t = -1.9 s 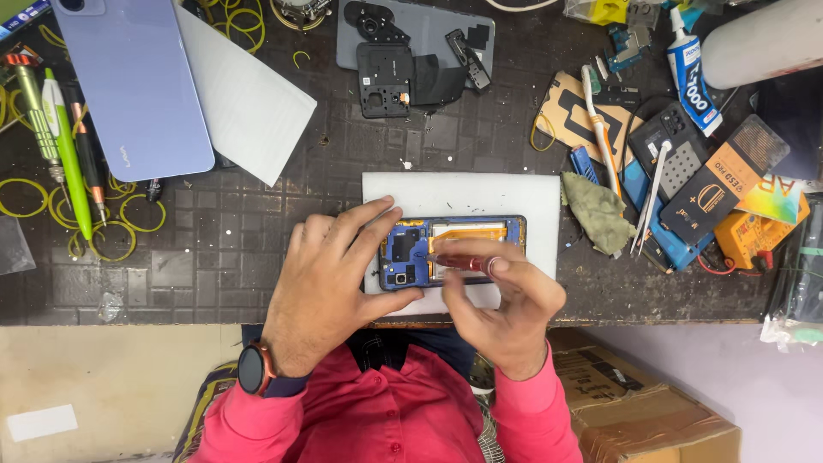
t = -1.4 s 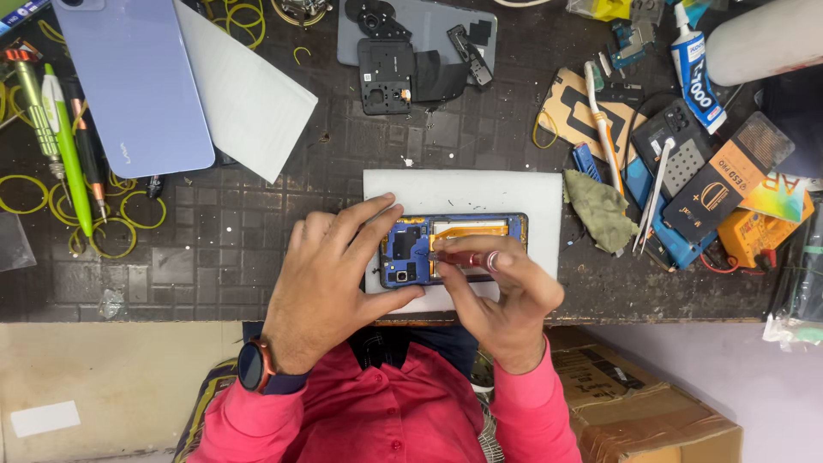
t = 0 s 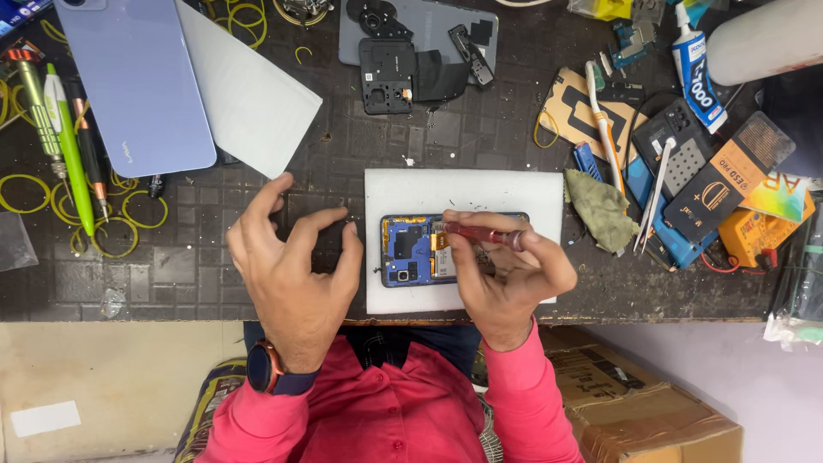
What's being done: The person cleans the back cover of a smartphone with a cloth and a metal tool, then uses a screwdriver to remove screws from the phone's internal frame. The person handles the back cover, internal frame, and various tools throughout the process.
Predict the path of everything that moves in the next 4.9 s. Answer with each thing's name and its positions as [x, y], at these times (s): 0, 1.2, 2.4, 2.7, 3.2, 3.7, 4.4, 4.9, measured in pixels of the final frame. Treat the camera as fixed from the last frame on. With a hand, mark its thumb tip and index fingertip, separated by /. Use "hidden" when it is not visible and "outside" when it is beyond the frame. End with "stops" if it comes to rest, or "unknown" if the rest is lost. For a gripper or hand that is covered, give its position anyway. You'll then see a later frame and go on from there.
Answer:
red precision screwdriver: [484, 234] [489, 216] [471, 227] [468, 228] [473, 226] [477, 226] stops
left hand: [347, 232]/[337, 215] [366, 243]/[353, 215] [370, 253]/[374, 228] stops
right hand: [457, 230]/[520, 233] [460, 222]/[529, 204] [445, 229]/[492, 220] [444, 232]/[505, 225] [445, 228]/[507, 215] [453, 224]/[512, 214] [456, 228]/[515, 222] [461, 230]/[519, 229]

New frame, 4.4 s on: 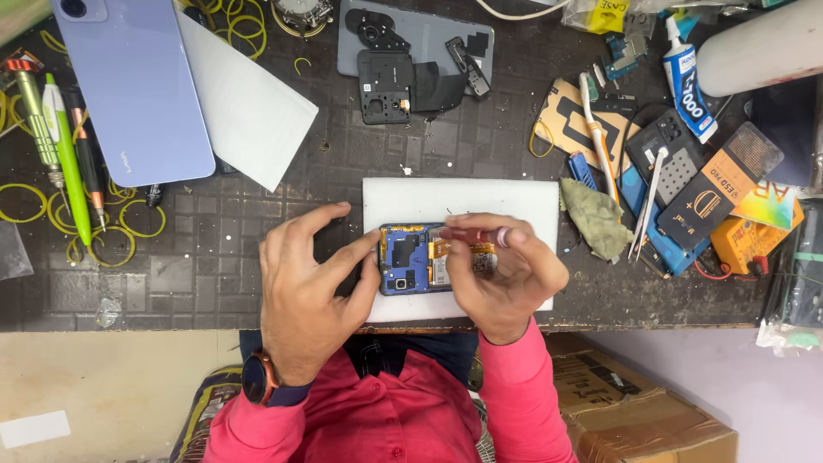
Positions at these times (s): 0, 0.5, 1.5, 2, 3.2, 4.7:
left hand: [369, 262]/[374, 234] [369, 261]/[374, 234] [351, 256]/[342, 218] [357, 256]/[352, 229] [371, 254]/[362, 223] [420, 253]/[413, 214]

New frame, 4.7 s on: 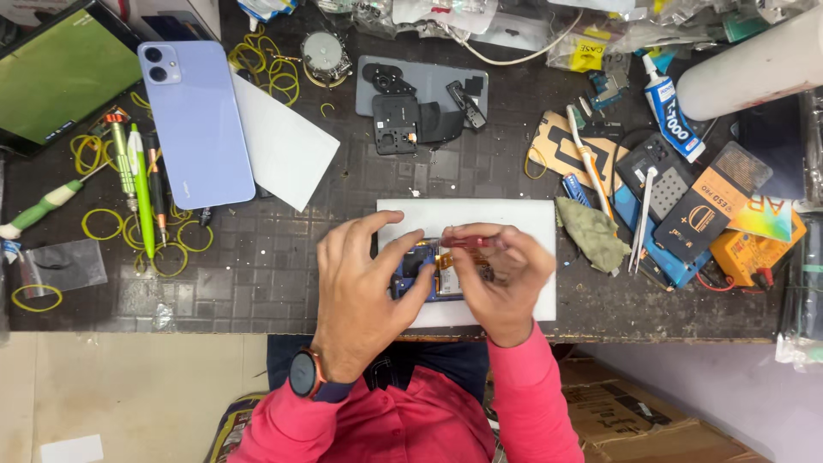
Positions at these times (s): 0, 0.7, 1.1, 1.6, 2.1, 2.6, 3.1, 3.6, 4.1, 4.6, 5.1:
red precision screwdriver: [469, 242] [460, 249] [461, 238] [463, 235] [467, 239] [452, 243] stops
left hand: [425, 270]/[416, 235] [426, 291]/[413, 238] [432, 301]/[412, 235] stops
right hand: [457, 250]/[505, 229] [447, 251]/[482, 238] [441, 245]/[467, 216] [449, 245]/[479, 211] [450, 243]/[494, 224] [451, 249]/[467, 234] [455, 240]/[473, 222] [446, 244]/[482, 231] [452, 248]/[475, 224] [449, 246]/[478, 234] [451, 249]/[473, 226]

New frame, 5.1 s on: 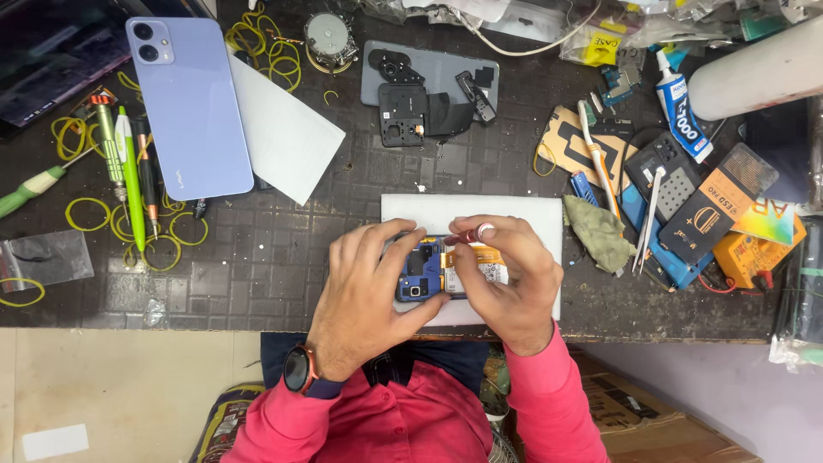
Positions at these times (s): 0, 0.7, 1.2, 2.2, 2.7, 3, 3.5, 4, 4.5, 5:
red precision screwdriver: [468, 237] [470, 235] [470, 233] [460, 232] [448, 243] stops
left hand: [440, 300]/[418, 229] [441, 301]/[419, 228] [431, 293]/[416, 235] [420, 274]/[408, 235] [409, 268]/[401, 235] [351, 255]/[347, 262] [354, 267]/[350, 271] [369, 274]/[367, 287] [388, 262]/[365, 258] [375, 258]/[369, 253]
right hand: [461, 245]/[488, 222] [460, 243]/[499, 219] [462, 242]/[499, 217] [449, 240]/[492, 218] [429, 245]/[468, 237] [438, 240]/[466, 222] [439, 241]/[472, 225] [435, 243]/[474, 235] [429, 243]/[467, 232] [437, 243]/[469, 227]

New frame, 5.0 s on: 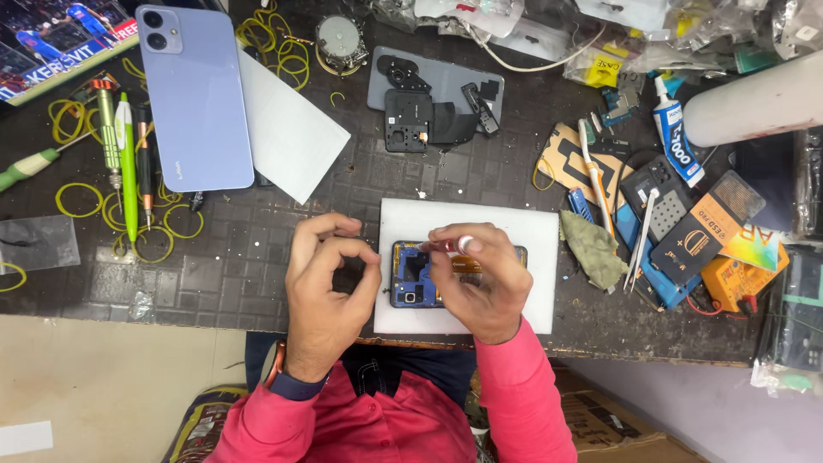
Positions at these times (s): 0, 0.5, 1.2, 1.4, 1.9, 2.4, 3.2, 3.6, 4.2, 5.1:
left hand: [373, 263]/[368, 257] [373, 264]/[368, 258] [363, 269]/[356, 272] [360, 270]/[361, 268] [367, 269]/[364, 264] [370, 268]/[367, 262] [380, 266]/[366, 244] [356, 269]/[382, 239] [367, 266]/[390, 242] [370, 265]/[389, 241]
right hand: [437, 250]/[470, 235] [437, 247]/[473, 242] [437, 246]/[475, 238] [422, 258]/[466, 239] [425, 254]/[475, 241] [428, 254]/[474, 241] [430, 252]/[463, 246] [438, 257]/[473, 257] [440, 248]/[487, 239] [437, 247]/[481, 240]

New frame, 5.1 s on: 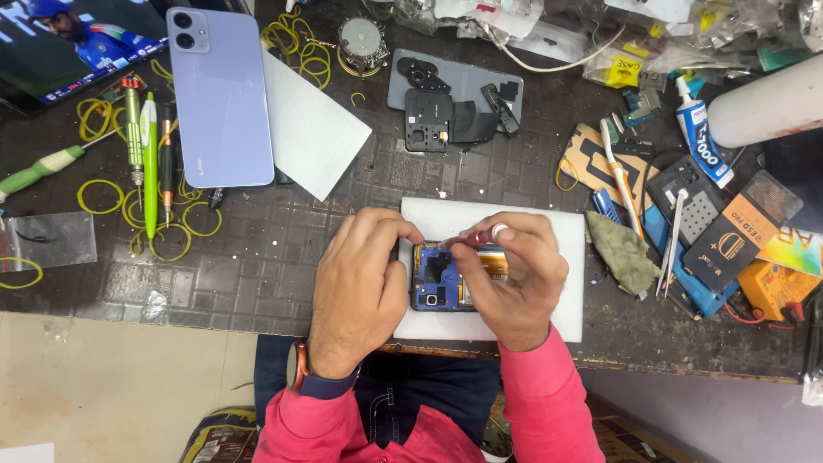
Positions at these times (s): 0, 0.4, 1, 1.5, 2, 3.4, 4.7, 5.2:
red precision screwdriver: [475, 238] [474, 237] [473, 238] [478, 240] [481, 239] [519, 228] [488, 233] [475, 240]
left hand: [389, 263]/[408, 237] [397, 259]/[411, 238] [396, 262]/[412, 239] [396, 262]/[411, 239] [402, 262]/[414, 239] [426, 246]/[423, 232] [410, 250]/[424, 232] [408, 249]/[421, 231]
right hand: [458, 244]/[508, 229] [461, 244]/[509, 220] [455, 246]/[509, 221] [469, 248]/[513, 229] [461, 246]/[520, 227] [497, 228]/[563, 224] [470, 236]/[523, 223] [458, 248]/[511, 227]

